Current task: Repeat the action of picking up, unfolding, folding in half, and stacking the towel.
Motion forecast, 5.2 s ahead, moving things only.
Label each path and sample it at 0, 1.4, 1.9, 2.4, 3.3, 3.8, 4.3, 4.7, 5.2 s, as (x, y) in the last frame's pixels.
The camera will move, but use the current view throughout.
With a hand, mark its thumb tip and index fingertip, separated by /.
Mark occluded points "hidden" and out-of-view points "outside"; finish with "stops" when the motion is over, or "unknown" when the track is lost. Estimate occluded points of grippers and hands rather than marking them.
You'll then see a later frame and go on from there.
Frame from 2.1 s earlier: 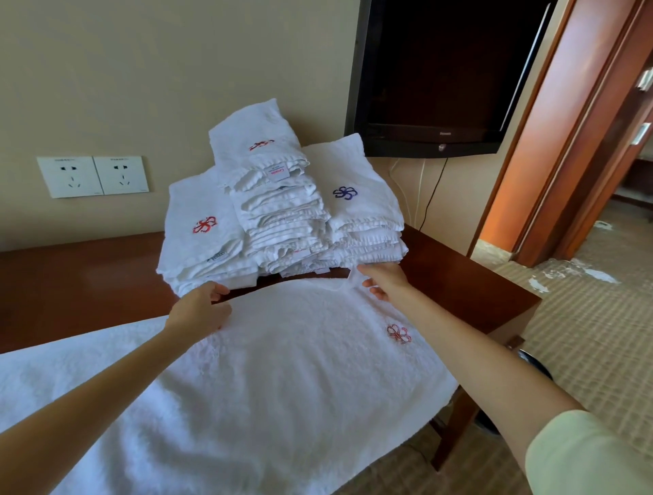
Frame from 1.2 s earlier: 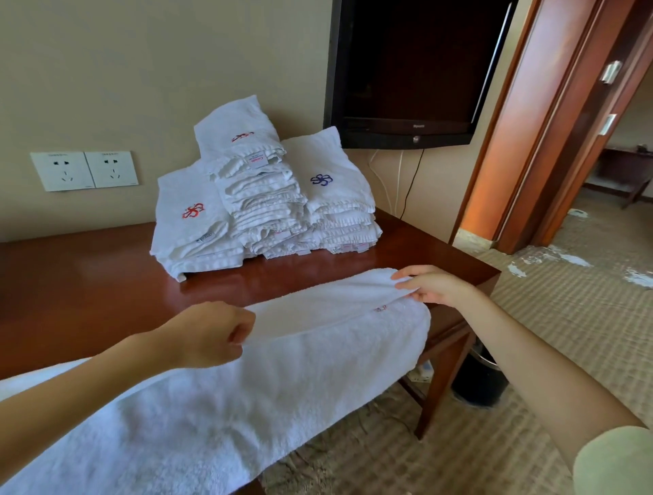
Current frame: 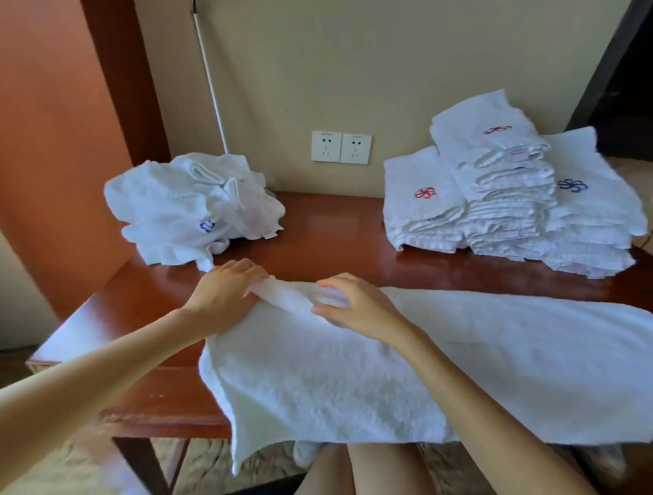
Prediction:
white towel with red flower emblem: (449, 357) (451, 377) (429, 381) (403, 388) (419, 392) (432, 391) (430, 388) (448, 374) (442, 341)
left hand: (254, 288)/(270, 274) (211, 327)/(235, 324) unknown
right hand: (314, 307)/(317, 283) (343, 360)/(329, 329) (233, 369)/(221, 329) (207, 375)/(207, 341) (256, 407)/(243, 335) (266, 437)/(254, 334) (292, 366)/(262, 351) (316, 354)/(343, 362) (302, 299)/(308, 299)

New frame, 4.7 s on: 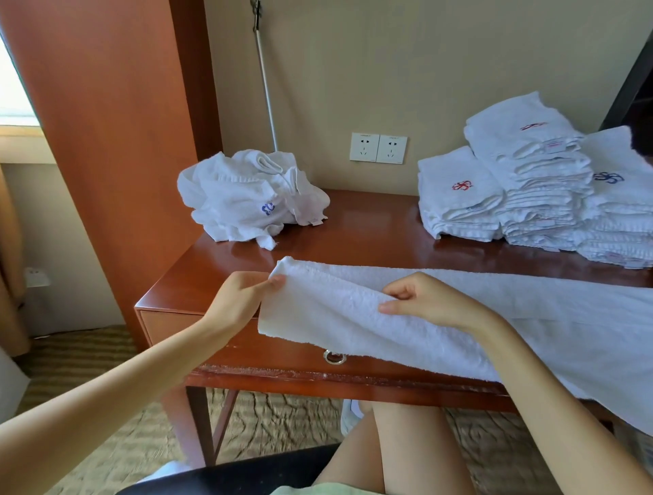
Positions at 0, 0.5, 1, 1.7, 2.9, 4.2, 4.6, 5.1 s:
white towel with red flower emblem: (500, 322) (487, 308) (474, 327) (435, 304) (491, 314) (453, 306) (468, 298) (463, 302)
left hand: (283, 272)/(294, 288) (282, 268)/(273, 267) (433, 314)/(449, 303) (511, 390)/(510, 374) (562, 314)/(548, 321) (481, 273)/(481, 275) (549, 333)/(573, 311) (572, 333)/(597, 303)
right hand: (376, 309)/(399, 318) (355, 272)/(359, 273) (450, 306)/(452, 297) outside/(621, 411) outside outside outside outside

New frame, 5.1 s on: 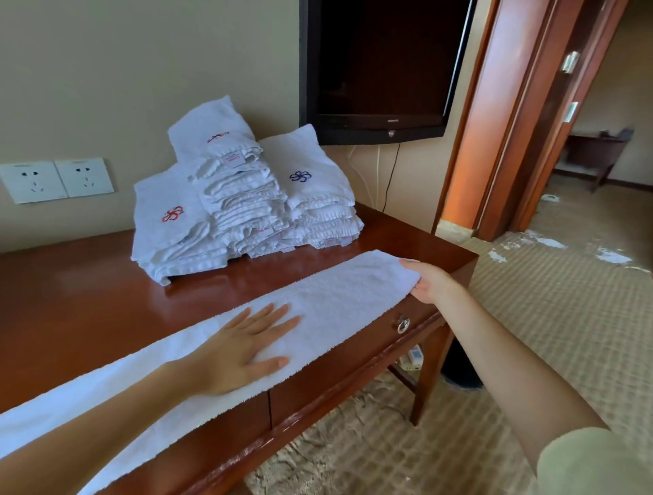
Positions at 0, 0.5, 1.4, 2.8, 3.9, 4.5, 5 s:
white towel with red flower emblem: (194, 367) (165, 390) (72, 475) outside outside (7, 289) (51, 163)
left hand: (287, 361)/(301, 316) (151, 414)/(179, 361) outside outside (115, 344)/(123, 325) (82, 254)/(112, 245) (80, 234)/(96, 230)
right hand: (394, 264)/(390, 266) (347, 241)/(349, 251) (76, 334)/(72, 359) outside (172, 317)/(192, 317) (100, 200)/(107, 185) (72, 101)/(75, 88)

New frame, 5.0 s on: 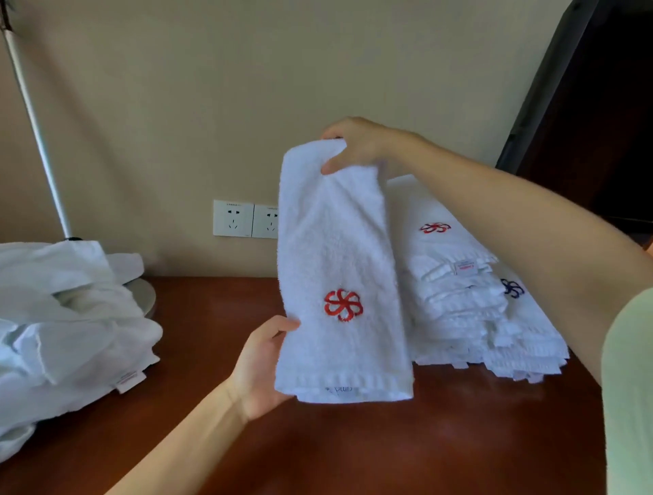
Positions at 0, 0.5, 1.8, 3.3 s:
white towel with red flower emblem: (339, 270) (355, 275) (352, 286) (352, 286)
white towel with blue flower emblem: (56, 332) (56, 332) (56, 332) outside
left hand: (304, 326)/(324, 330) (334, 302)/(318, 271) (346, 318)/(334, 290) outside
right hand: (320, 172)/(327, 160) (325, 217)/(319, 212) (324, 253)/(326, 242) outside/(12, 392)

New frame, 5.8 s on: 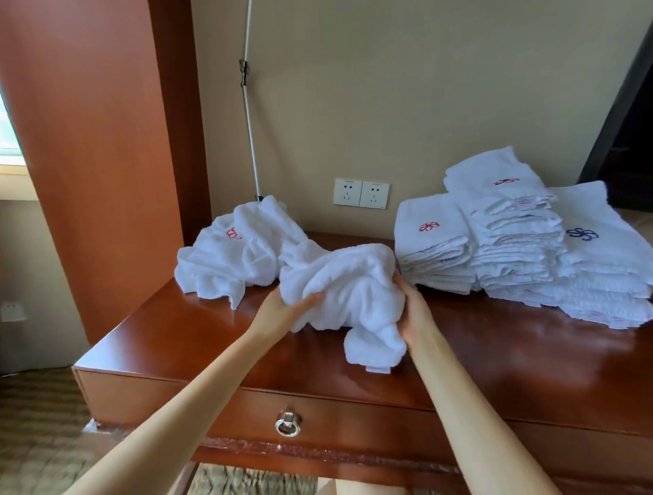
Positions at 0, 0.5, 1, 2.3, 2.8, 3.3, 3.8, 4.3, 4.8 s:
white towel with blue flower emblem: hidden (425, 312) (486, 363) (477, 243) (438, 321) (422, 315) (424, 308) (423, 316) (437, 320)

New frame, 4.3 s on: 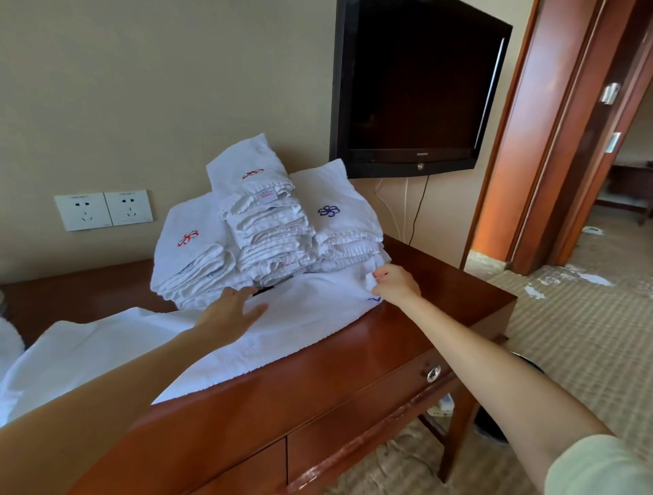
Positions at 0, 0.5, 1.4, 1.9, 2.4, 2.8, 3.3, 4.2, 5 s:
white towel with blue flower emblem: (209, 342) (224, 341) (226, 342) (246, 357) (237, 409) (228, 409) (231, 418) (262, 376) (259, 384)
left hand: (266, 305)/(254, 287) (266, 314)/(262, 303) (188, 367)/(187, 334) (108, 450)/(101, 421) (162, 400)/(157, 406) (160, 403)/(150, 361) (141, 433)/(133, 380) (375, 344)/(368, 314) (376, 352)/(373, 322)
right hand: (374, 287)/(373, 276) (418, 302)/(421, 282) (380, 326)/(379, 322) (447, 344)/(432, 320) (442, 336)/(442, 332) (352, 318)/(357, 301) (356, 333)/(361, 312) (439, 291)/(429, 292) (422, 279)/(411, 278)

